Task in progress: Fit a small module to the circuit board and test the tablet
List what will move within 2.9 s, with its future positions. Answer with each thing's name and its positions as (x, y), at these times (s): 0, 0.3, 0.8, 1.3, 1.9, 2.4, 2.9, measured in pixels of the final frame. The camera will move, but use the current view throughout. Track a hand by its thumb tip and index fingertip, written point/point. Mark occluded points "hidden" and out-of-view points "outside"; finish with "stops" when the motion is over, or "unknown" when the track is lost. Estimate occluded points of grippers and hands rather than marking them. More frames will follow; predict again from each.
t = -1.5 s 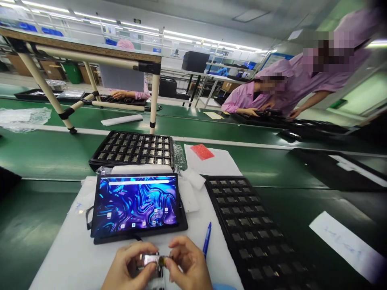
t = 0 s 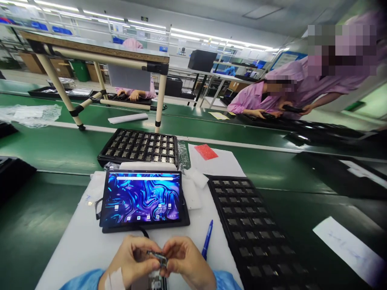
small silver module with flex connector: (160, 259) (158, 261) (160, 257) (174, 269) (161, 271) stops
left hand: (161, 265)/(161, 256) (161, 267)/(160, 261) (157, 260)/(156, 268) (159, 283)/(161, 276) (151, 278)/(160, 277) (151, 276)/(160, 275) (155, 281)/(164, 271)
right hand: (167, 269)/(163, 255) (163, 268)/(159, 254) (164, 257)/(163, 250) (178, 271)/(177, 262) (173, 263)/(171, 255) stops

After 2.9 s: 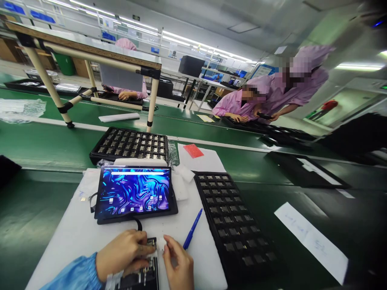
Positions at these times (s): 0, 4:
blue pen: (192, 229) (192, 192)
right hand: (166, 246)/(161, 238) (190, 175)/(187, 172)

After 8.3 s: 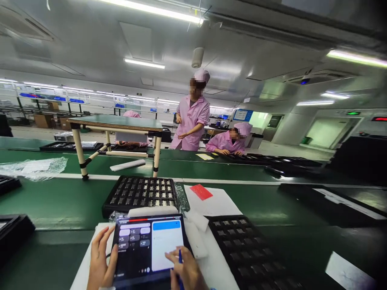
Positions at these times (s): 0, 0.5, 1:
blue pen: (181, 270) (165, 276) (180, 267)
right hand: (176, 267)/(167, 264) (156, 283)/(154, 288) (174, 265)/(165, 259)

